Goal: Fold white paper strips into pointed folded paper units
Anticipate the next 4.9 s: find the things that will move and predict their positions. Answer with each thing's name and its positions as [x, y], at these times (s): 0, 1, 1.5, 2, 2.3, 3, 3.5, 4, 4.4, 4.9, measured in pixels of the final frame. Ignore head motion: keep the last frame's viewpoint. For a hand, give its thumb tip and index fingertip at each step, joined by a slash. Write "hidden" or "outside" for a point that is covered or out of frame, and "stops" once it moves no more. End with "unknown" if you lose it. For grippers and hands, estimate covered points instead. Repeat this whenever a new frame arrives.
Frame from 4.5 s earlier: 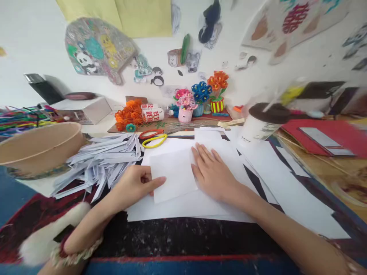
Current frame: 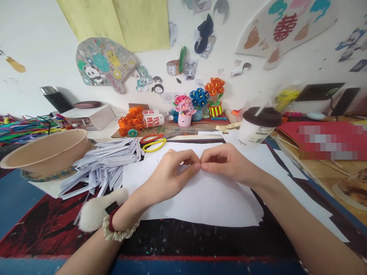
small white paper rectangle: [194, 177] [184, 183] [185, 183] [185, 185] [185, 184] [182, 175] [183, 175] [182, 172] stops
small white paper rectangle: hidden [224, 180] [217, 174] [215, 168] stops
left hand: [201, 165]/[199, 174] [181, 162]/[178, 168] [175, 167]/[168, 178] [175, 170]/[166, 182] [175, 170]/[161, 183] [172, 168]/[161, 181] [171, 170]/[161, 183] [175, 171]/[161, 185] [172, 171]/[162, 183] [172, 175]/[161, 184]
right hand: [199, 167]/[204, 172] [205, 158]/[202, 162] [201, 157]/[201, 143] [201, 157]/[201, 144] [201, 156]/[202, 142] [200, 156]/[199, 142] [200, 156]/[200, 144] [201, 154]/[202, 141] [204, 146]/[200, 139] [198, 156]/[197, 144]

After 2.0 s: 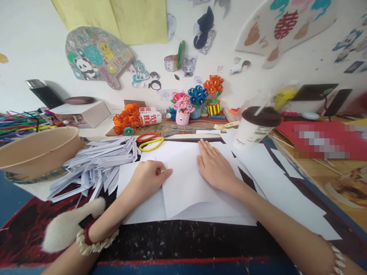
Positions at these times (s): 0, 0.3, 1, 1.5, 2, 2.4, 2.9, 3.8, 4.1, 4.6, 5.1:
small white paper rectangle: [183, 186] [183, 185] [180, 175] [181, 175] [181, 172] [179, 169] [180, 169] [180, 170] [179, 171] [178, 173] [177, 177]
left hand: [173, 170]/[164, 182] [174, 170]/[159, 184] [170, 169]/[158, 182] [169, 170]/[159, 184] [173, 172]/[158, 186] [171, 171]/[160, 184] [171, 175]/[159, 185] [172, 173]/[159, 185] [171, 175]/[159, 187] [173, 181]/[157, 192] [168, 185]/[153, 196]
right hand: [199, 157]/[199, 143] [200, 156]/[201, 141] [199, 156]/[198, 141] [199, 155]/[198, 143] [199, 154]/[200, 140] [203, 146]/[198, 139] [197, 156]/[195, 143] [199, 153]/[196, 144] [196, 157]/[196, 144] stops

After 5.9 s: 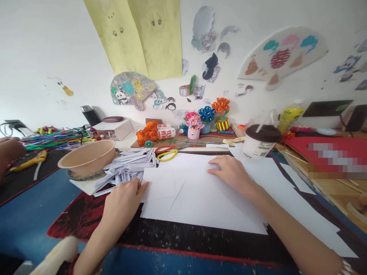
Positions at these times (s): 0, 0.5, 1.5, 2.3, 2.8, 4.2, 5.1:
small white paper rectangle: [159, 183] [166, 188] [211, 168] [193, 142] [202, 150] [198, 163] [198, 164]
left hand: [146, 183]/[139, 194] [151, 188]/[145, 191] [180, 188]/[172, 179] [182, 138]/[181, 137] [205, 158]/[205, 147] [199, 151]/[202, 150] [200, 151]/[199, 153]
right hand: [209, 170]/[209, 166] [202, 175]/[199, 169] [215, 165]/[220, 168] [192, 143]/[190, 144] [201, 145]/[199, 154] [203, 149]/[204, 154] [203, 147]/[207, 158]

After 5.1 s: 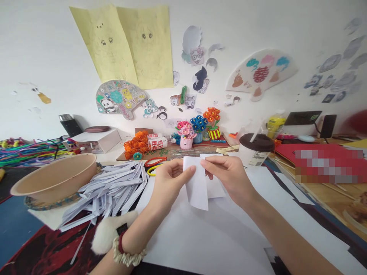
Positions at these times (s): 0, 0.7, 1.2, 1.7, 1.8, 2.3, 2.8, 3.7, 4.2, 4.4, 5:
small white paper rectangle: [196, 182] [200, 187] [208, 189] [199, 185] [199, 185] [200, 185] [200, 186] [199, 187] [206, 187] [202, 186] [200, 183]
left hand: [197, 166]/[196, 167] [189, 159]/[186, 175] [193, 161]/[194, 179] [195, 164]/[193, 179] [195, 165]/[194, 179] [194, 165]/[188, 182] [192, 165]/[188, 182] [194, 166]/[192, 178] [192, 164]/[188, 183] [194, 166]/[185, 185] [202, 172]/[198, 177]

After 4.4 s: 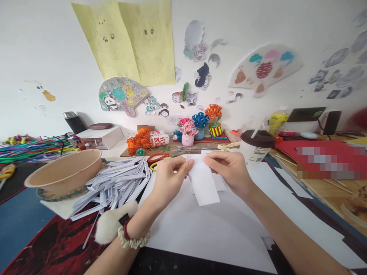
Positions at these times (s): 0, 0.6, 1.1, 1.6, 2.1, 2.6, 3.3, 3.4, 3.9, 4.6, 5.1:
small white paper rectangle: [203, 180] [201, 177] [203, 175] [203, 171] [207, 164] [203, 161] [196, 179] [195, 178] [198, 186] [203, 169] [205, 187]
left hand: [196, 160]/[188, 178] [203, 166]/[200, 171] [208, 171]/[204, 181] [209, 174]/[201, 186] [208, 176]/[202, 187] [197, 167]/[195, 178] [193, 170]/[190, 177] [192, 169]/[191, 174] [195, 175]/[193, 180] [190, 163]/[190, 166] [197, 172]/[193, 180]
right hand: [203, 159]/[204, 164] [205, 157]/[205, 161] [207, 155]/[206, 159] [209, 153]/[208, 157] [214, 148]/[214, 152] [213, 148]/[212, 151] [199, 168]/[200, 171] [198, 169]/[199, 173] [197, 174]/[197, 175] [209, 157]/[208, 159] [205, 177]/[209, 186]

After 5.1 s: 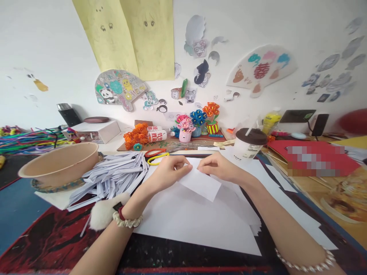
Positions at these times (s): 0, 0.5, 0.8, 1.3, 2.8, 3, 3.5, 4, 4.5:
small white paper rectangle: [200, 180] [195, 177] [175, 165] [187, 166] [196, 170] [194, 170] [194, 183] [190, 170] [188, 168]
left hand: [193, 166]/[188, 174] [190, 164]/[185, 171] [171, 150]/[166, 156] [182, 158]/[182, 159] [182, 156]/[183, 162] [189, 163]/[190, 169] [193, 174]/[194, 175] [186, 164]/[185, 166] [187, 161]/[187, 160]
right hand: [200, 171]/[204, 179] [203, 173]/[210, 178] [211, 164]/[216, 171] [196, 159]/[196, 164] [204, 157]/[205, 162] [197, 163]/[196, 166] [196, 174]/[195, 175] [199, 168]/[200, 168] [194, 159]/[195, 162]

